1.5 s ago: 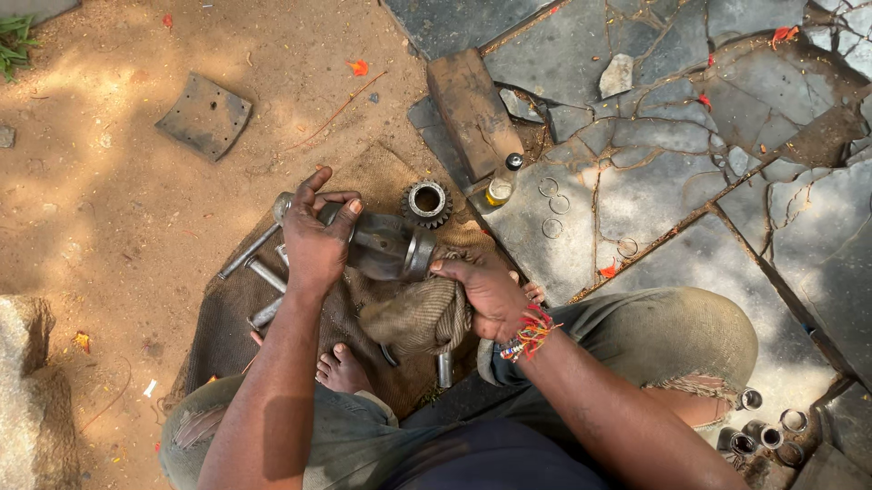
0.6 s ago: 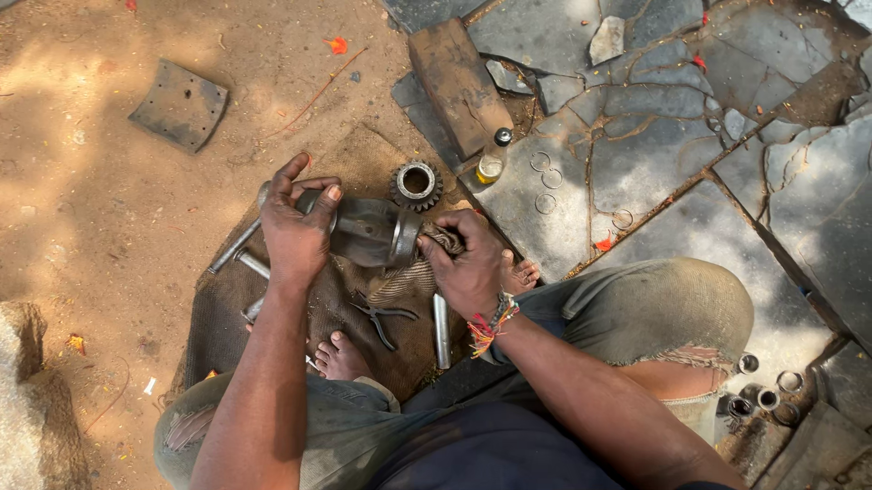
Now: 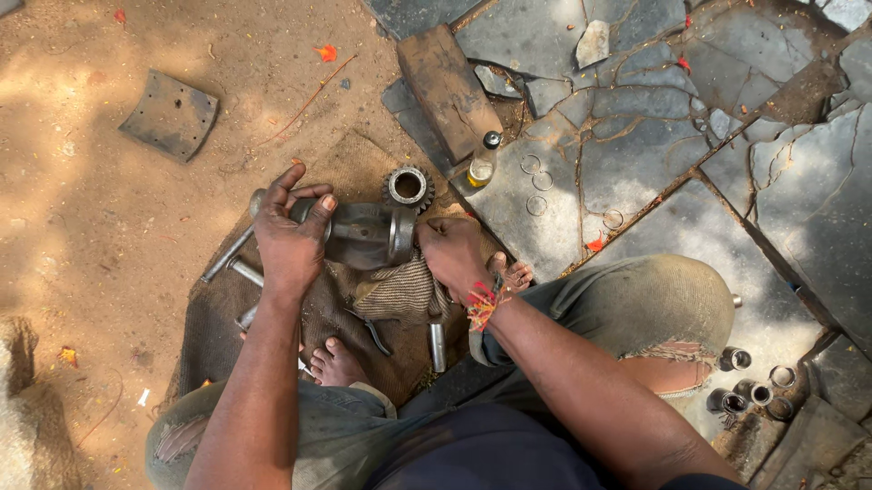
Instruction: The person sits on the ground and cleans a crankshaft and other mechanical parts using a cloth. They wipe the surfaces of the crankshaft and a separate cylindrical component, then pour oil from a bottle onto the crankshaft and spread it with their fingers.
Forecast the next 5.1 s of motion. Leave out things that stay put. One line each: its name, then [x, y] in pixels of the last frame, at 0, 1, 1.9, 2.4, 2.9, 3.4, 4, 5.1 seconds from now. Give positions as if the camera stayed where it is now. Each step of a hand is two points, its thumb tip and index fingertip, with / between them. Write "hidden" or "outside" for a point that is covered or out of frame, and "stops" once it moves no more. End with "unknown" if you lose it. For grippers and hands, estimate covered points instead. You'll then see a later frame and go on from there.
steel shaft with forked yoke end: [362, 234] [360, 232] [368, 237] [376, 240] [368, 248] [385, 241] [304, 225] [372, 213]
brown ribbed cloth rag: [402, 289] [424, 250] [463, 255] [412, 211] [399, 209] [367, 202] [315, 190] [426, 170]
left hand: [331, 201]/[302, 169] [325, 199]/[294, 166] [341, 196]/[310, 163] [345, 194]/[317, 165] [343, 198]/[316, 169] [355, 207]/[334, 177] [271, 180]/[235, 142] [330, 213]/[325, 198]
right hand: [422, 229]/[420, 244] [420, 262]/[419, 240] [458, 241]/[452, 227] [409, 191]/[400, 195] [401, 196]/[393, 203] [443, 188]/[447, 190] [340, 247]/[320, 226] [391, 141]/[396, 148]

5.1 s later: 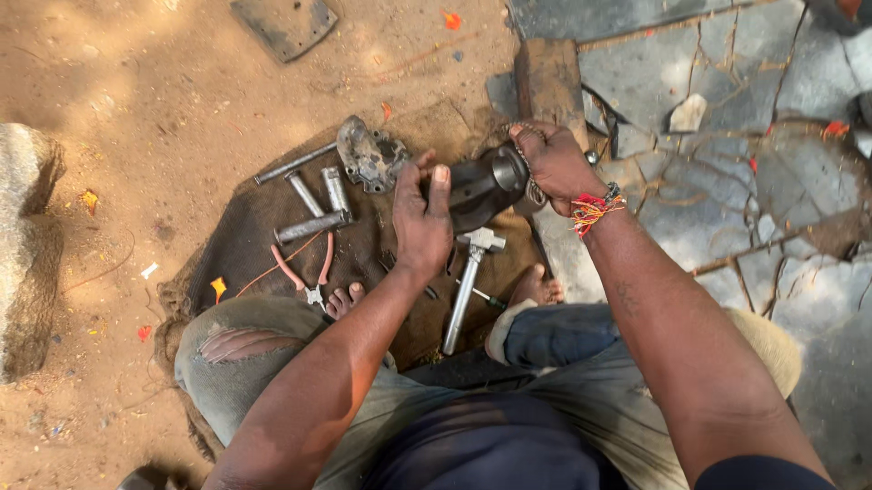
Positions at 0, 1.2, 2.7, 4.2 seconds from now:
steel shaft with forked yoke end: [477, 191] [469, 202] [475, 208] [449, 215]
brown ribbed cloth rag: [529, 170] [538, 206] [541, 238] [395, 231]
left hand: [444, 175]/[434, 160] [447, 182]/[447, 136] [463, 162]/[449, 129] [396, 218]/[394, 221]
right hand: [512, 133]/[506, 141] [537, 236]/[516, 200] [529, 262]/[524, 224] [472, 191]/[478, 166]

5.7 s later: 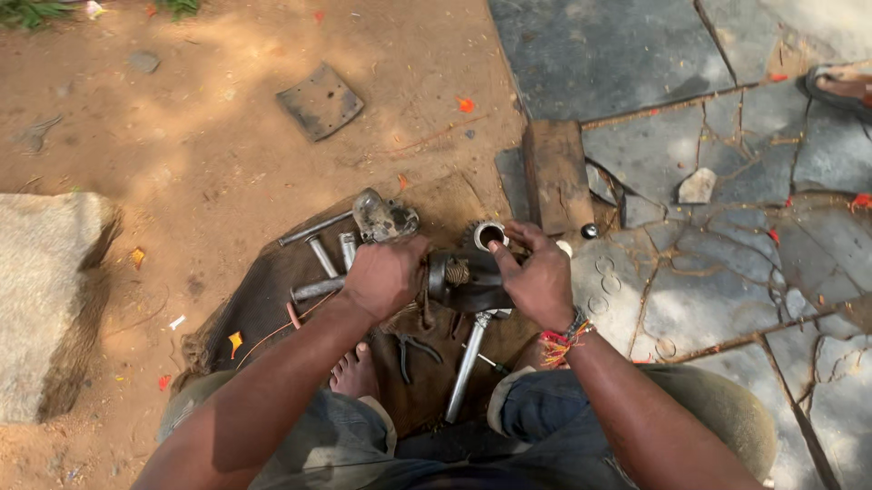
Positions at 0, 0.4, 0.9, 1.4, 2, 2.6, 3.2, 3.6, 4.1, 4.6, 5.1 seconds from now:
steel shaft with forked yoke end: [473, 280] [468, 275] [463, 272] [461, 269] [460, 272] [470, 263] [474, 264] [471, 268] [469, 264] [475, 261] [472, 254]
brown ribbed cloth rag: [425, 302] [391, 294] [390, 257] [385, 305] [398, 282] [387, 299] [397, 289] [350, 291] [415, 301] [441, 301] [448, 301]
left hand: [410, 262]/[429, 239] [402, 272]/[413, 268] [390, 251]/[375, 236] [396, 263]/[396, 265] [394, 269]/[397, 259] [411, 254]/[409, 249] [418, 247]/[409, 243] [383, 259]/[377, 256] [415, 271]/[423, 268] [430, 308]/[430, 271] [427, 281]/[434, 272]
right hand: [493, 246]/[508, 223] [490, 245]/[505, 218] [488, 245]/[503, 217] [482, 255]/[489, 225] [484, 255]/[499, 224] [491, 256]/[500, 226] [495, 257]/[503, 229] [495, 263]/[505, 230] [492, 253]/[504, 224] stops

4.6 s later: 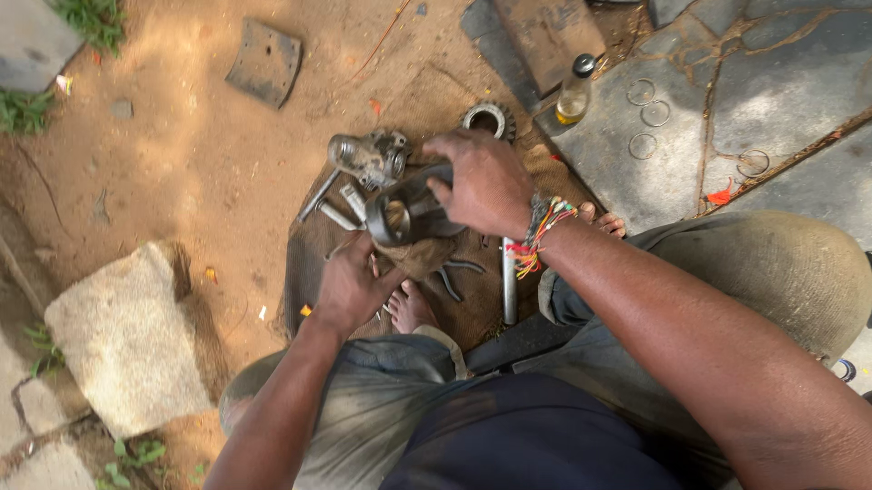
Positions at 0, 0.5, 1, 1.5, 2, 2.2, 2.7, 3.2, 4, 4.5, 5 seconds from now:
steel shaft with forked yoke end: [416, 208] [400, 214] [412, 230] [415, 241] [412, 265] [415, 278] [366, 325] [348, 255] [325, 233] [338, 233] [332, 241]
brown ribbed cloth rag: [416, 256] [417, 255] [380, 194] [480, 294] [423, 273] [426, 272] [410, 236] [558, 167] [478, 273] [435, 204] [483, 318]
left hand: [407, 268]/[391, 232] [387, 245]/[390, 233] [379, 237]/[381, 223] [409, 303]/[421, 300] [403, 276]/[412, 282] [404, 263]/[414, 274] [402, 254]/[389, 252] [362, 190]/[344, 164] [347, 184]/[333, 157] stops
right hand: [433, 184]/[430, 149] [433, 178]/[434, 146] [436, 180]/[433, 151] [430, 167]/[442, 145] [481, 137]/[471, 129] [510, 146]/[480, 144] [437, 229]/[429, 202] [546, 105]/[559, 90] [428, 180]/[425, 189] [448, 216]/[433, 178] [453, 245]/[451, 231]

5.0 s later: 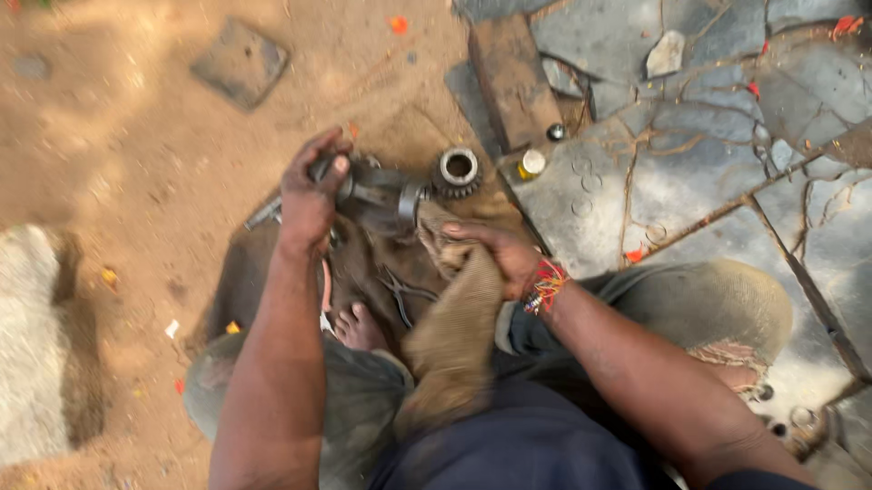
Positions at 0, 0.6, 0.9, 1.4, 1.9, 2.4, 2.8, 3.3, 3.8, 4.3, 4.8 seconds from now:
steel shaft with forked yoke end: [376, 199] [392, 204] [460, 241] [436, 255] [425, 176] [412, 205] [395, 210] stops
brown ribbed cloth rag: [456, 313] [457, 312] [457, 312] [457, 312] [457, 312] [457, 312] [457, 312] [457, 312] [458, 312] [484, 235] [480, 159]
left hand: [346, 162]/[336, 131] [363, 170]/[356, 144] [386, 212]/[399, 217] [435, 283]/[450, 291] [426, 261]/[387, 206] [416, 292]/[371, 224] [408, 274]/[378, 234] [374, 192]/[379, 194] [453, 369]/[446, 343] [464, 237]/[461, 243] [488, 216]/[464, 169]
right hand: [439, 241]/[430, 232] [470, 222]/[455, 247] [481, 223]/[440, 247] [460, 238]/[431, 265] [449, 242]/[453, 233] [443, 256]/[436, 245] [436, 141]/[411, 103] [448, 188]/[453, 206] [433, 185]/[435, 132] [460, 171]/[462, 118] [487, 150]/[487, 93]

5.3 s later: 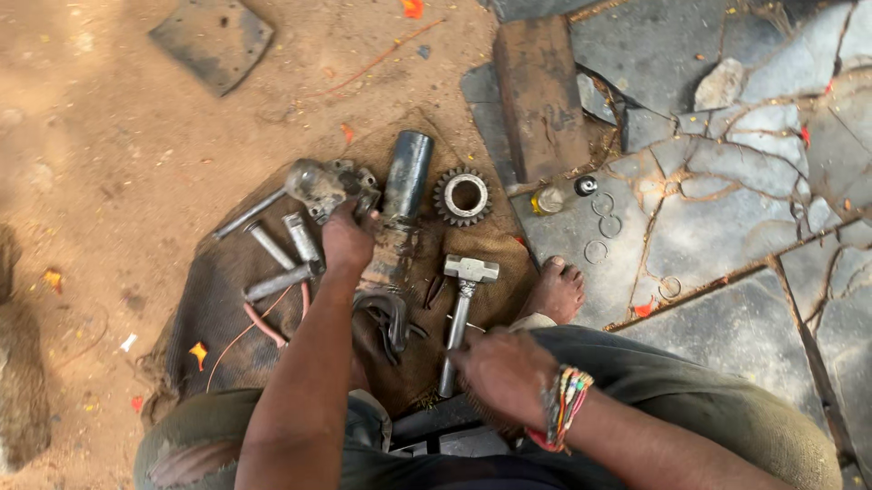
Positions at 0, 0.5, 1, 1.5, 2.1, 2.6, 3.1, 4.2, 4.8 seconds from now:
brown ribbed cloth rag: [497, 408] [491, 331] [477, 295] [492, 307] [447, 336] [464, 297] [456, 314] stops
grimy metal flange yoke: [331, 188] [334, 198] [435, 245] [463, 272] [322, 276] [200, 265] [286, 243] [352, 236] [307, 227]
clear oil bottle with black cap: [556, 197] [556, 197] [556, 197] [556, 197] [556, 197] [556, 197] [556, 197] [512, 128] [466, 203]
left hand: [376, 213]/[353, 196] [356, 178]/[355, 182] [414, 192]/[421, 201] [284, 239]/[376, 158] [168, 213]/[284, 198] [168, 196]/[271, 173] [145, 160]/[276, 167] [305, 176]/[324, 160] [294, 135]/[332, 128]
right hand: [475, 373]/[454, 354] [504, 312]/[470, 285] [460, 268]/[489, 210] [516, 209]/[437, 192] [432, 270]/[424, 245] [479, 262]/[505, 239] [519, 256]/[536, 257] [430, 181]/[477, 106] [358, 246]/[405, 173]

